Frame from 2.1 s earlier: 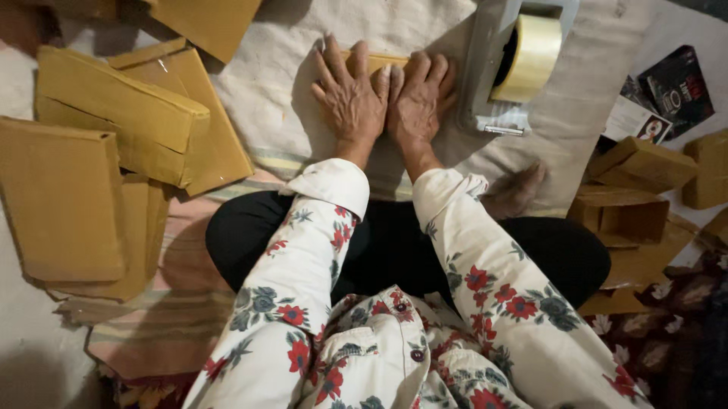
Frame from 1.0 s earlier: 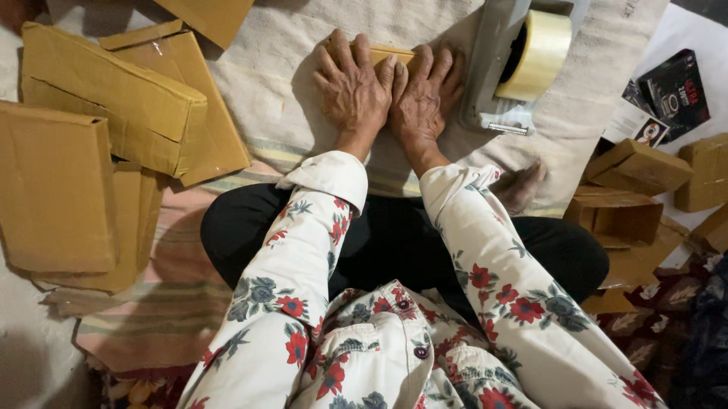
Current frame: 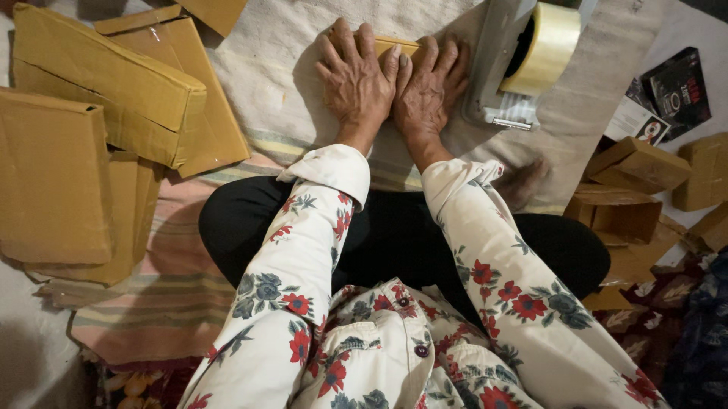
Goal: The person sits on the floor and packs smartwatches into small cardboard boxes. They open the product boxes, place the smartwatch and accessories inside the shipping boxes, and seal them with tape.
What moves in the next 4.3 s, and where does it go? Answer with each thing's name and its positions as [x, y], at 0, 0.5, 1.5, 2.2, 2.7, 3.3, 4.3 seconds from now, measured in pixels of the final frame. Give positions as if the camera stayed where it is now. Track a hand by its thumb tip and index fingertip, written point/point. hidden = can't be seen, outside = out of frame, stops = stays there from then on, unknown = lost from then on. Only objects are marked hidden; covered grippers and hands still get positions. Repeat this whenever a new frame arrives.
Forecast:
small taped brown cardboard box: [394, 59] [394, 62] [392, 57] [391, 53] [388, 75] [391, 92] [383, 77]
left hand: [396, 51]/[361, 24] [396, 50]/[362, 25] [395, 47]/[360, 22] [394, 43]/[360, 17] [350, 95]/[349, 58] [321, 47]/[331, 55] [329, 56]/[325, 25]
right hand: [401, 59]/[427, 38] [401, 58]/[427, 39] [403, 60]/[426, 40] [399, 57]/[425, 35] [406, 96]/[419, 57] [392, 85]/[407, 54] [372, 94]/[427, 43]

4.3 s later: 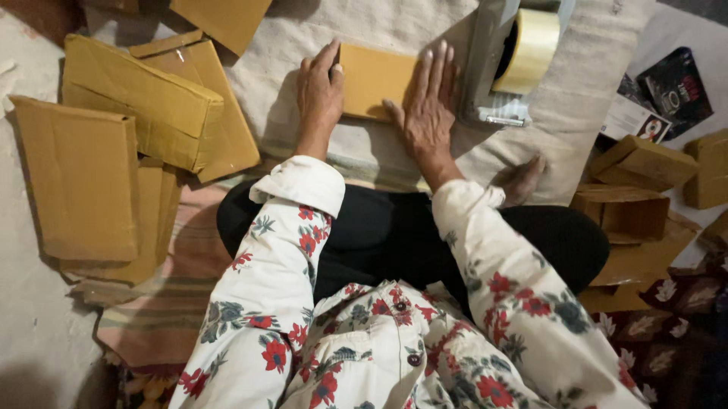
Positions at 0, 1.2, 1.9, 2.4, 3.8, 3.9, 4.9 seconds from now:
small taped brown cardboard box: [389, 85] [396, 84] [359, 112] [495, 132] hidden hidden hidden
black smartwatch box lid: hidden hidden outside outside outside outside [354, 72]
left hand: [340, 69]/[335, 42] [372, 127]/[371, 35] [367, 142]/[249, 110] [408, 212]/[385, 150] [360, 147]/[353, 126] [359, 146]/[352, 127] [371, 83]/[348, 80]
right hand: [379, 101]/[429, 52] [385, 68]/[402, 40] [418, 130]/[416, 130] [526, 203]/[548, 169] outside outside [382, 125]/[374, 100]

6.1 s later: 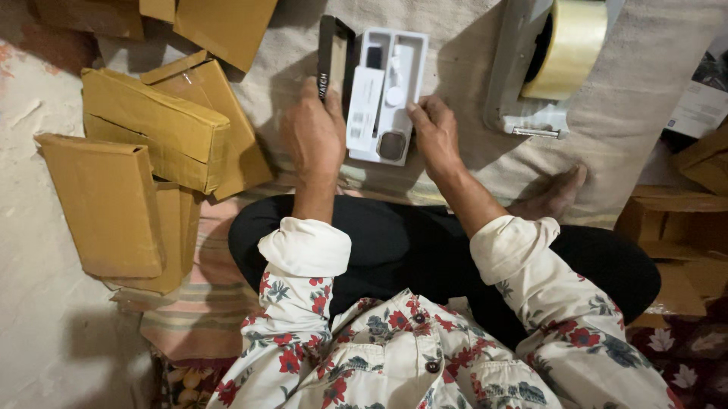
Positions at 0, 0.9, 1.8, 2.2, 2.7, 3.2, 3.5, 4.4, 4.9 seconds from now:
black smartwatch box lid: [333, 74] [287, 84] stops
white plastic watch tray: [388, 98] [417, 52] [514, 21] [486, 30] [392, 61] [316, 92] [297, 96] [363, 106] [382, 98]
white paper leaflet with QR codes: [364, 108] [285, 44] [288, 56] [298, 70] stops
smartwatch body: [392, 145] [377, 104] [410, 72] [410, 72] [410, 72] [410, 72] [410, 72] [409, 89] [430, 71]
black link watch strap: [374, 58] [395, 35] [356, 114] [356, 114] [356, 114] [356, 114] [356, 114] [356, 114] hidden
white charging puck with cable: [395, 86] [431, 47] [409, 109] [409, 109] [409, 109] [409, 109] [409, 109] hidden hidden
left hand: [332, 86]/[320, 82] [289, 78]/[283, 83] [282, 74]/[285, 83] [288, 73]/[250, 60] [331, 69]/[331, 56] [259, 59]/[254, 47] [253, 54]/[254, 57] [336, 63]/[342, 64] [365, 54]/[362, 67]
right hand: [411, 104]/[408, 110] [429, 81]/[426, 76] [512, 33]/[517, 35] [483, 44]/[498, 35] [411, 100]/[401, 95] [358, 206]/[363, 199] [411, 130]/[421, 130] [480, 61]/[423, 61] [523, 53]/[438, 44]

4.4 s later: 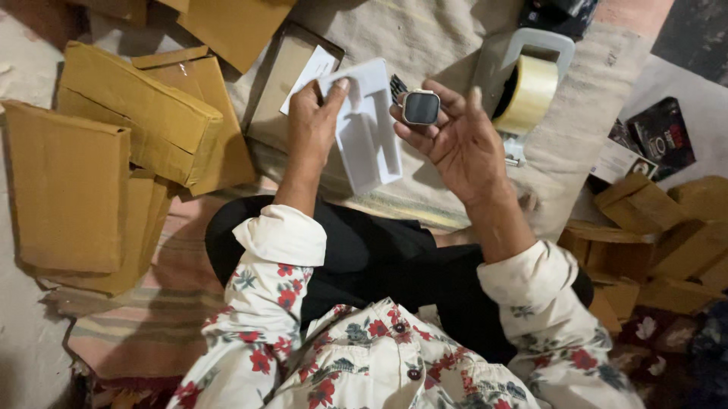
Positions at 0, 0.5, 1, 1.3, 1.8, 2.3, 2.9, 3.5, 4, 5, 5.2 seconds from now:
white plastic watch tray: [363, 125] [381, 120] [390, 137] [403, 152] [402, 156] [401, 155] [397, 150] [397, 142] [398, 141] [400, 138] [403, 134]
smartwatch body: [421, 108] [441, 94] [440, 111] [448, 120] [438, 138] [435, 139] [449, 151] [458, 157] [454, 148] [457, 140] [458, 133]
left hand: [344, 83]/[346, 85] [371, 78]/[365, 90] [383, 73]/[384, 79] [395, 79]/[395, 108] [394, 81]/[400, 114] [391, 79]/[413, 94] [391, 75]/[397, 106] [381, 71]/[379, 105] [380, 72]/[384, 102] [374, 67]/[379, 98] [373, 71]/[385, 82]
right hand: [477, 93]/[426, 88] [512, 90]/[441, 76] [514, 98]/[439, 90] [528, 108]/[447, 104] [534, 114]/[432, 123] [522, 115]/[426, 125] [519, 114]/[449, 145] [505, 121]/[419, 123] [501, 117]/[420, 118] [434, 170]/[439, 117] [469, 144]/[430, 116]

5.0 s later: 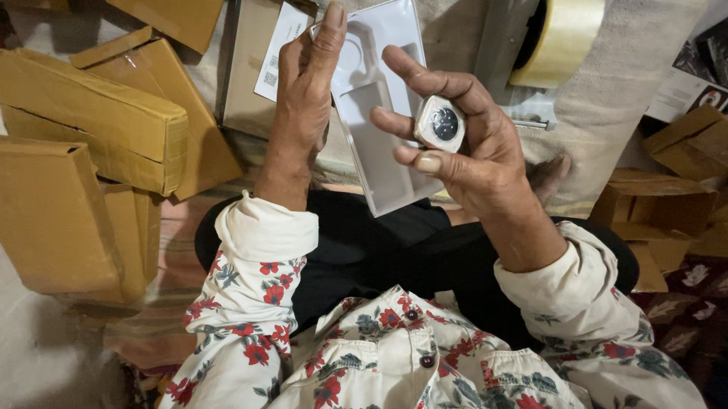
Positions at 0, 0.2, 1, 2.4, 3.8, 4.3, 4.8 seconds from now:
white plastic watch tray: [381, 108] [383, 104] [383, 109] [381, 106] [390, 115] [393, 115] [402, 104]
smartwatch body: [440, 124] [442, 114] [441, 119] [491, 124] [430, 98] [430, 88] [436, 80]
left hand: [332, 19]/[350, 57] [330, 28]/[354, 35] [336, 20]/[345, 67] [339, 20]/[343, 69] [359, 25]/[370, 47] [363, 30]/[372, 69] [363, 37]/[378, 30]
right hand: [420, 154]/[421, 84] [462, 120]/[412, 81] [478, 92]/[409, 108] [510, 68]/[467, 113] [443, 97]/[439, 86] [475, 70]/[422, 72] [479, 70]/[428, 65]

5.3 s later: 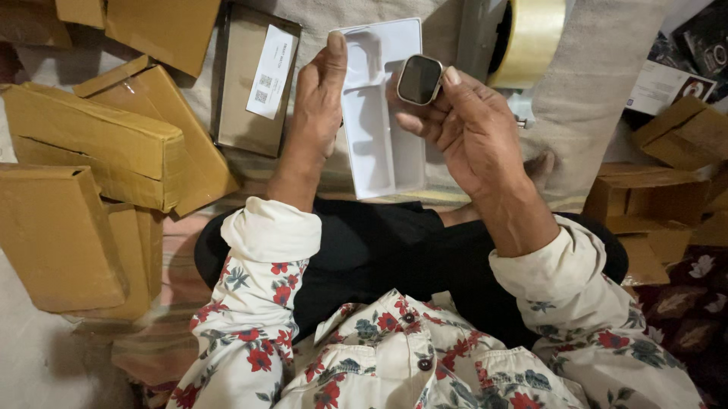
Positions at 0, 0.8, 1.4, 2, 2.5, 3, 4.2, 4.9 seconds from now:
white plastic watch tray: [382, 109] [384, 103] [383, 96] [415, 137] [411, 124] [392, 98] [279, 54] [291, 60]
smartwatch body: [420, 80] [412, 88] [416, 89] [423, 84] [400, 69] [369, 41] [215, 3] [239, 5]
white charging puck with cable: hidden hidden hidden hidden hidden hidden [428, 63] [417, 86]
left hand: [335, 48]/[359, 69] [341, 46]/[369, 60] [333, 45]/[358, 55] [394, 83]/[408, 98] [368, 70]/[392, 88] [376, 62]/[372, 60] [195, 19]/[216, 27] [223, 23]/[233, 12]
right hand: [452, 70]/[416, 74] [471, 58]/[407, 74] [503, 52]/[404, 80] [437, 79]/[439, 70] [415, 84]/[429, 69] [435, 80]/[426, 72] [431, 71]/[437, 44] [415, 86]/[410, 59]

